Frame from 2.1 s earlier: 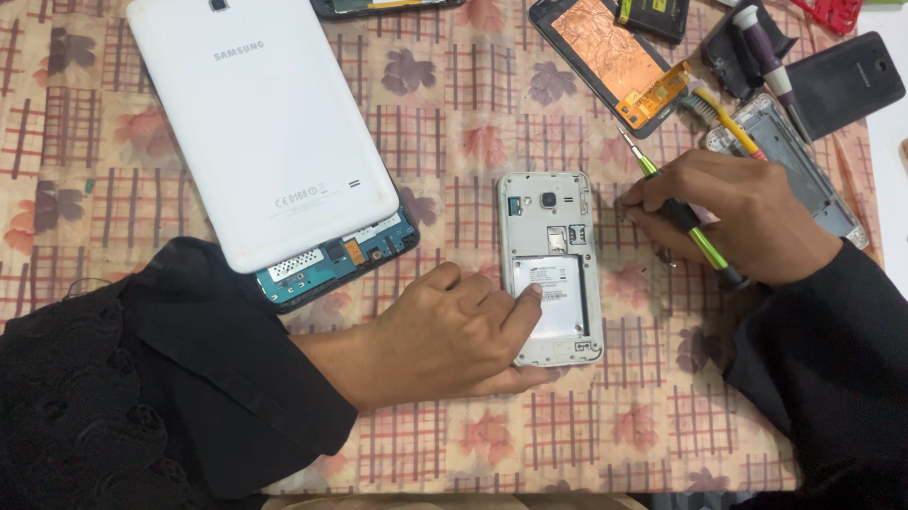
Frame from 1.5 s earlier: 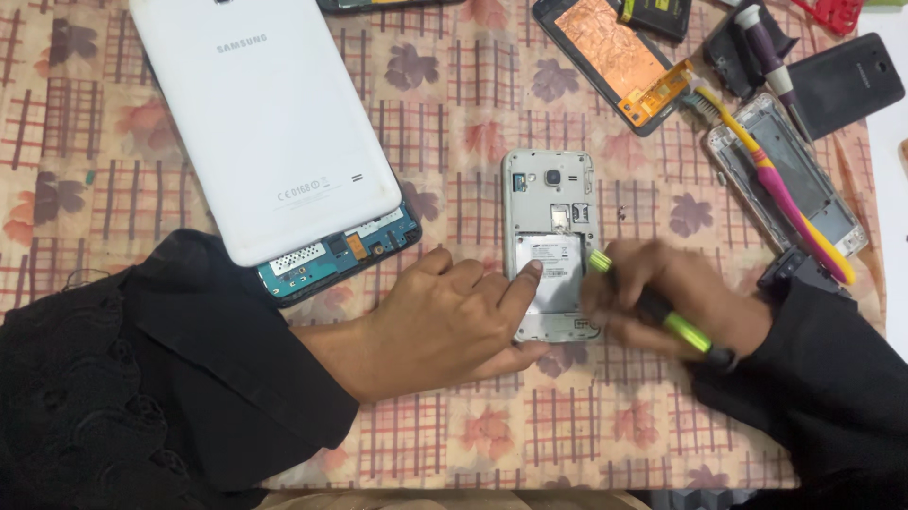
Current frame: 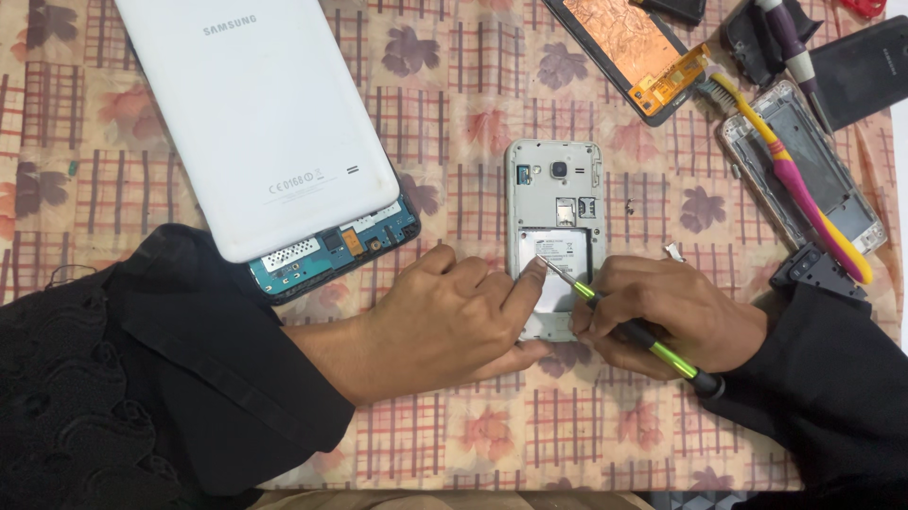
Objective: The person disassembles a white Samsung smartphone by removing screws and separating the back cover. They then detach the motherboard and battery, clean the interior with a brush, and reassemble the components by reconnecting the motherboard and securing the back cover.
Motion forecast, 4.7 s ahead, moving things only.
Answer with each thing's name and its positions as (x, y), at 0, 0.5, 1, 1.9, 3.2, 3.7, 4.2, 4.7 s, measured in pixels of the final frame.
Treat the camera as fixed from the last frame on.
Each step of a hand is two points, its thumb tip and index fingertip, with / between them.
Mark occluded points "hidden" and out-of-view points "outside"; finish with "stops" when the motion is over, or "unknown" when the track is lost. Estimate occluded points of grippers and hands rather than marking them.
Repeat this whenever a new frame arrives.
green and black screwdriver: (634, 329) (631, 326) (630, 327) (717, 329) (680, 335) (670, 341) (680, 363) (658, 343)
left hand: (538, 363)/(527, 267) (540, 364)/(529, 271) (542, 366)/(523, 280) (547, 338)/(543, 308) (523, 342)/(540, 322) (528, 343)/(548, 325) stops
right hand: (592, 345)/(600, 323) (588, 341)/(596, 315) (585, 339)/(592, 308) (670, 335)/(653, 313) (702, 363)/(642, 337) (704, 375)/(632, 323) (632, 385)/(602, 318) (705, 371)/(626, 339)

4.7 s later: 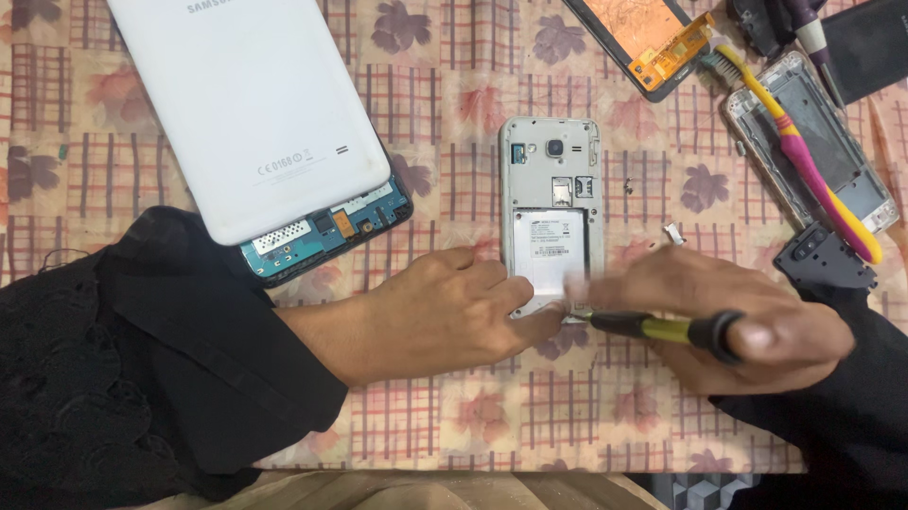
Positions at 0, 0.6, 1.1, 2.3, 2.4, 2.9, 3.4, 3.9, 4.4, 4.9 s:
green and black screwdriver: (655, 327) (677, 310) (667, 333) (655, 386) (663, 364) (652, 298) (660, 320) (777, 209) (772, 163) (796, 140)
left hand: (523, 323)/(550, 311) (522, 323)/(537, 309) (531, 328)/(550, 316) (520, 322)/(548, 303) (524, 322)/(548, 301) (518, 321)/(528, 310) (519, 320)/(537, 305) (515, 322)/(543, 306) (515, 320)/(547, 301) (552, 324)/(571, 288)
right hand: (701, 356)/(624, 324) (644, 373)/(632, 317) (713, 387)/(638, 326) (671, 418)/(600, 354) (662, 392)/(601, 340) (640, 320)/(706, 280) (614, 352)/(612, 317) (718, 224)/(903, 216) (725, 168)/outside (763, 144)/outside

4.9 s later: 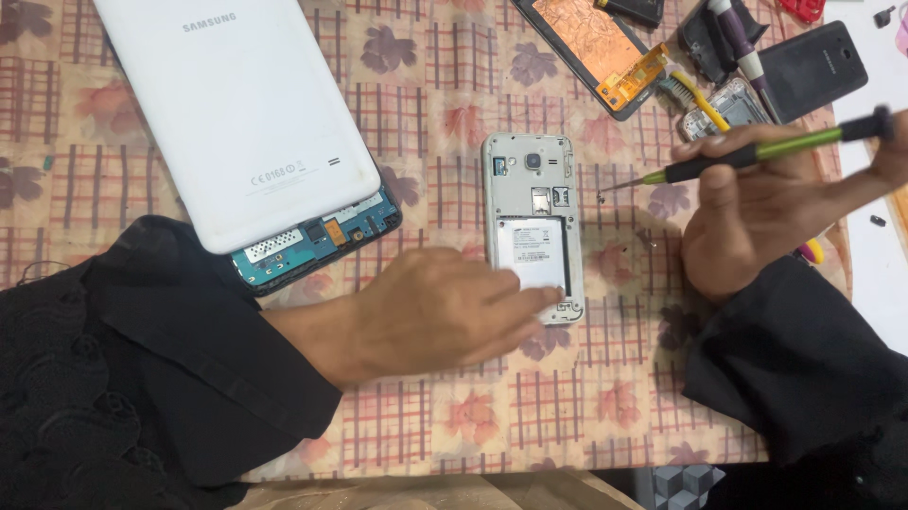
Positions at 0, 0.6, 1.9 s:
green and black screwdriver: (746, 154) (696, 249) (672, 209)
left hand: (538, 328)/(555, 292) (533, 319)/(544, 302) (586, 394)/(573, 390)
right hand: (718, 159)/(905, 125) (669, 256)/(823, 196) (646, 225)/(774, 154)

